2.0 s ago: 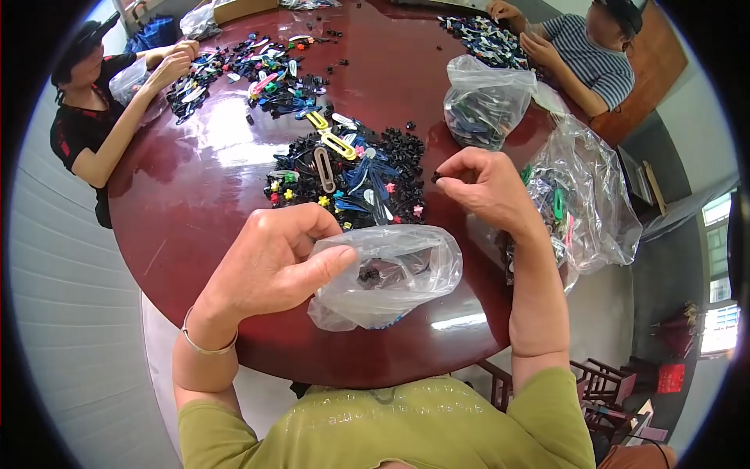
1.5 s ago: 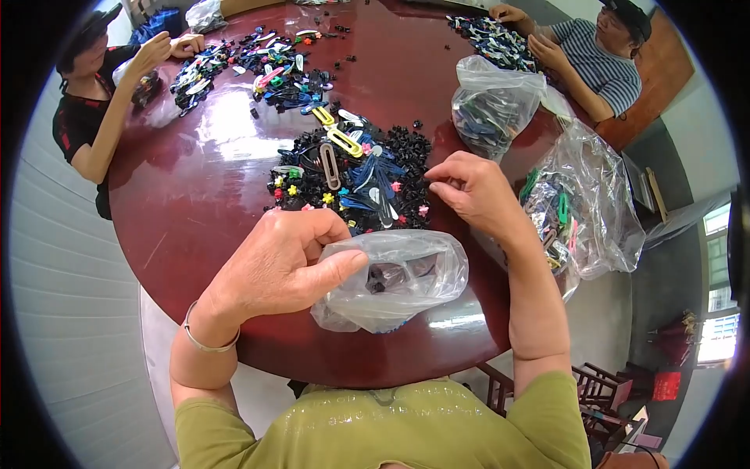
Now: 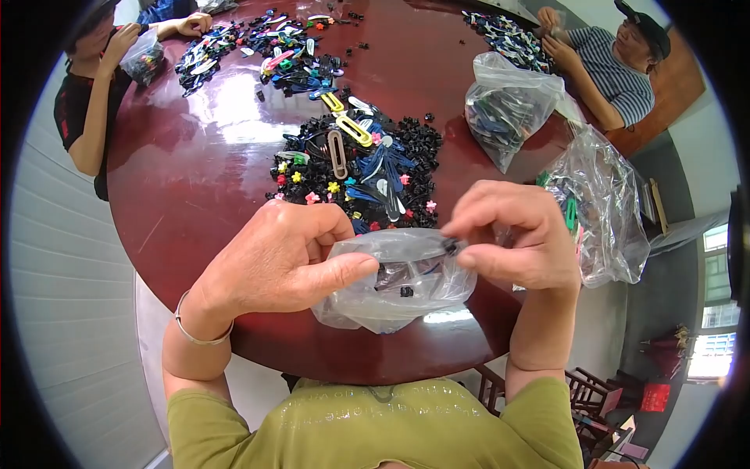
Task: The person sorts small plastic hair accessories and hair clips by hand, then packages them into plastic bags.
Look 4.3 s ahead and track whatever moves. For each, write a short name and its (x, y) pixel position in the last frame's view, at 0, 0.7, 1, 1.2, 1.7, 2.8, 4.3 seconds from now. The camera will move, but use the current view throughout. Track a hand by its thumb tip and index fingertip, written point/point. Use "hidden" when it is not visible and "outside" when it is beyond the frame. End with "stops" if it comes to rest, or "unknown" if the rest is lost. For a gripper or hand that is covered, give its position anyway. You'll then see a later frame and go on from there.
clear plastic bag with blue print: (394, 279) (383, 251) (388, 266) (383, 267) (394, 277) (400, 277) (401, 267)
small black claw clip: hidden hidden (462, 168) (440, 266) hidden hidden hidden
left hand: (363, 262)/(339, 254) (342, 206)/(328, 202) (344, 257)/(340, 214) (346, 262)/(339, 214) (357, 285)/(341, 255) (348, 265)/(352, 249) (357, 246)/(345, 222)
right hand: (455, 255)/(457, 231) (438, 192)/(439, 182) (463, 177)/(462, 164) (449, 277)/(447, 250) (445, 253)/(436, 234) (433, 208)/(439, 198) (434, 179)/(432, 168)

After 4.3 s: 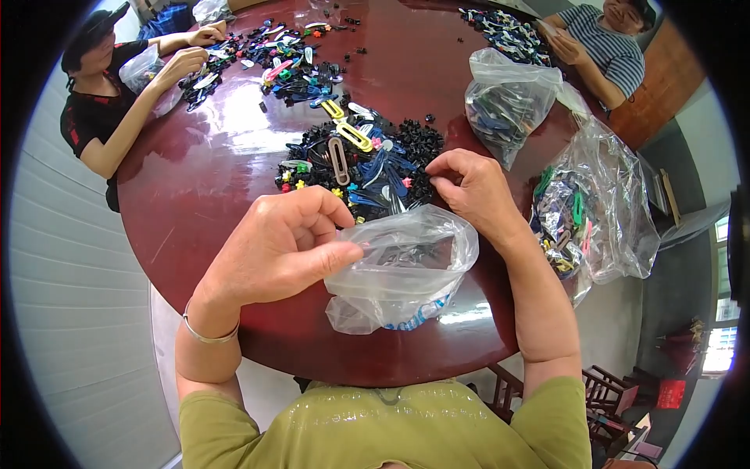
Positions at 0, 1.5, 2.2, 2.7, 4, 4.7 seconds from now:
clear plastic bag with blue print: (402, 270) (391, 256) (391, 256) (392, 347) (393, 327) (396, 317)
left hand: (354, 250)/(343, 227) (269, 218)/(270, 205) (305, 196)/(294, 188) (354, 328)/(357, 309) (357, 304)/(360, 288) (360, 291)/(362, 275)
right hand: (436, 180)/(433, 170) (429, 192)/(430, 193) (409, 274)/(398, 248) (397, 225)/(387, 195) (430, 229)/(442, 206) (449, 212)/(448, 200)

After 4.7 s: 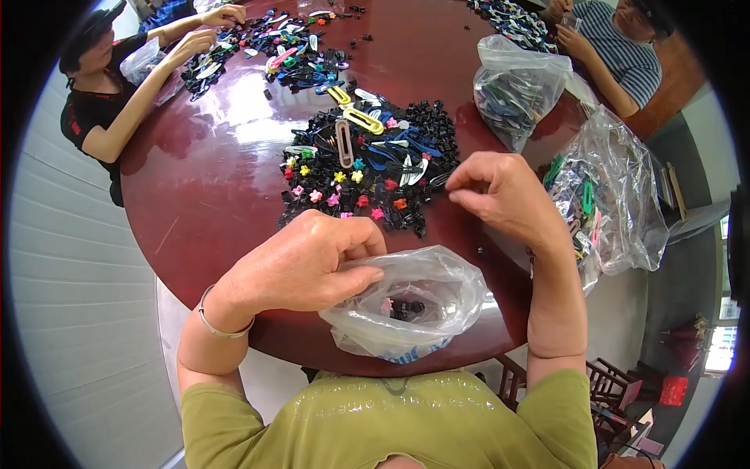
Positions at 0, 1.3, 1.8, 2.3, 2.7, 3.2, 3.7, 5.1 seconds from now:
clear plastic bag with blue print: (407, 305) (390, 315) (413, 292) (417, 275) (430, 293) (432, 308) (418, 290) (417, 293)
left hand: (370, 279)/(371, 261) (374, 290)/(381, 264) (368, 277)/(375, 252) (382, 271)/(378, 233) (386, 305)/(391, 260) (379, 305)/(400, 269) (369, 297)/(372, 252) (383, 288)/(369, 253)
right hand: (459, 198)/(458, 186) (416, 353)/(431, 334) (443, 344)/(452, 321) (448, 205)/(445, 189) (434, 195)/(436, 186) (426, 206)/(425, 186) (430, 205)/(430, 192) (451, 218)/(452, 196)

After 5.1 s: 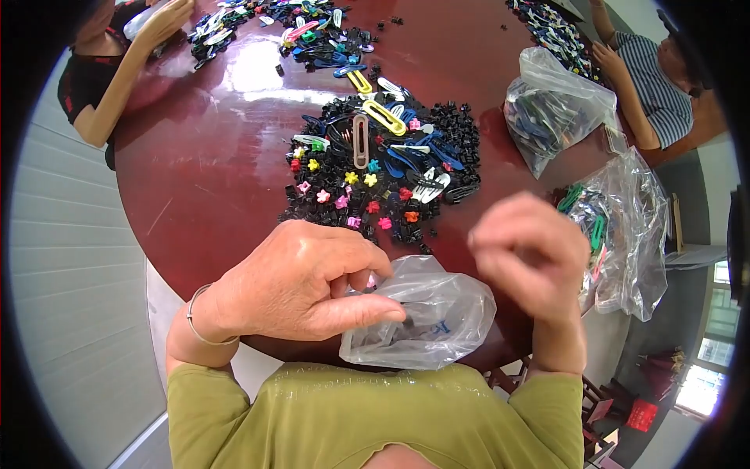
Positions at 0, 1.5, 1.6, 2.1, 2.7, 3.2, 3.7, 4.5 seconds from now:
clear plastic bag with blue print: (420, 314) (411, 287) stops
left hand: (391, 321)/(380, 279) (292, 230)/(285, 209) (300, 222)/(295, 199) (334, 220)/(332, 199) (370, 248)/(384, 234) (372, 283)/(391, 284) (385, 226)/(389, 200) (407, 230)/(407, 202)
right hand: (470, 257)/(478, 238) (423, 225)/(423, 205) (427, 219)/(427, 203) (448, 202)/(450, 180) (477, 202)/(477, 189) (435, 221)/(436, 205) (441, 211)/(445, 197) (450, 217)/(450, 204)

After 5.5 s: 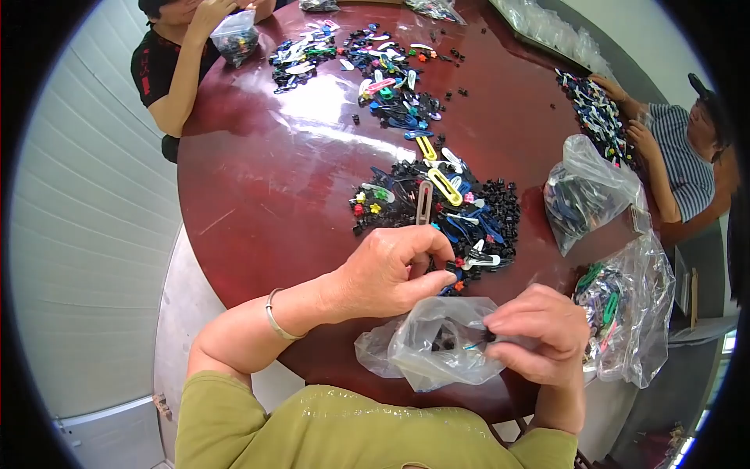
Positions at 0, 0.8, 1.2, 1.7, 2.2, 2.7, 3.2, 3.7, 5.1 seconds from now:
red flower clip: (455, 260) (455, 260) (455, 260) (455, 260) (455, 260) (458, 266) (503, 264) hidden hidden
white snap hair clip: (483, 260) (483, 260) (483, 260) (482, 260) (483, 260) (487, 269) (491, 276) stops
left hand: (447, 277)/(445, 261) (417, 342)/(441, 325) (425, 299)/(438, 289) (433, 267)/(443, 249) (438, 260)/(437, 255) (427, 265)/(431, 256) (424, 318)/(440, 283) (421, 321)/(438, 306) (449, 318)/(461, 294)
right hand: (486, 347)/(496, 326) (470, 292)/(476, 271) (480, 288)/(486, 277) (502, 275)/(501, 262) (495, 274)/(498, 263) (463, 275)/(471, 264) (502, 272)/(512, 264) (487, 288)/(490, 278) (477, 309)/(477, 297)

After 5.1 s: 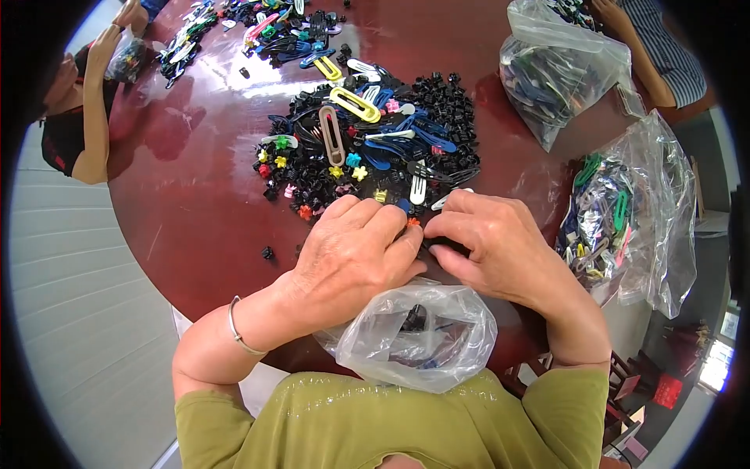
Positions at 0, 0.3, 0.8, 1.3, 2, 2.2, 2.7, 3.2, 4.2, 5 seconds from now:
small black claw clip: hidden hidden (377, 269) (399, 338) hidden hidden hidden hidden hidden hidden
orange flower clip: (412, 223) (412, 223) (412, 223) (412, 223) (412, 223) (412, 223) (412, 221) (412, 219) (415, 325) (415, 325)
left hand: (407, 268)/(410, 235) (413, 260)/(414, 230) (359, 289)/(370, 253) (387, 349)/(384, 326) (372, 318)/(372, 307) (394, 263)/(401, 246) (415, 248)/(430, 223) (388, 268)/(396, 240) (384, 263)/(400, 226) (383, 229)/(390, 216)
right hand: (442, 247)/(438, 232) (436, 253)/(436, 235) (470, 283)/(471, 260) (433, 268)/(433, 250) (451, 240)/(444, 231) (467, 227)/(456, 218) (458, 336)/(461, 333) (435, 237)/(431, 224) (439, 235)/(440, 225) (471, 297)/(471, 277)

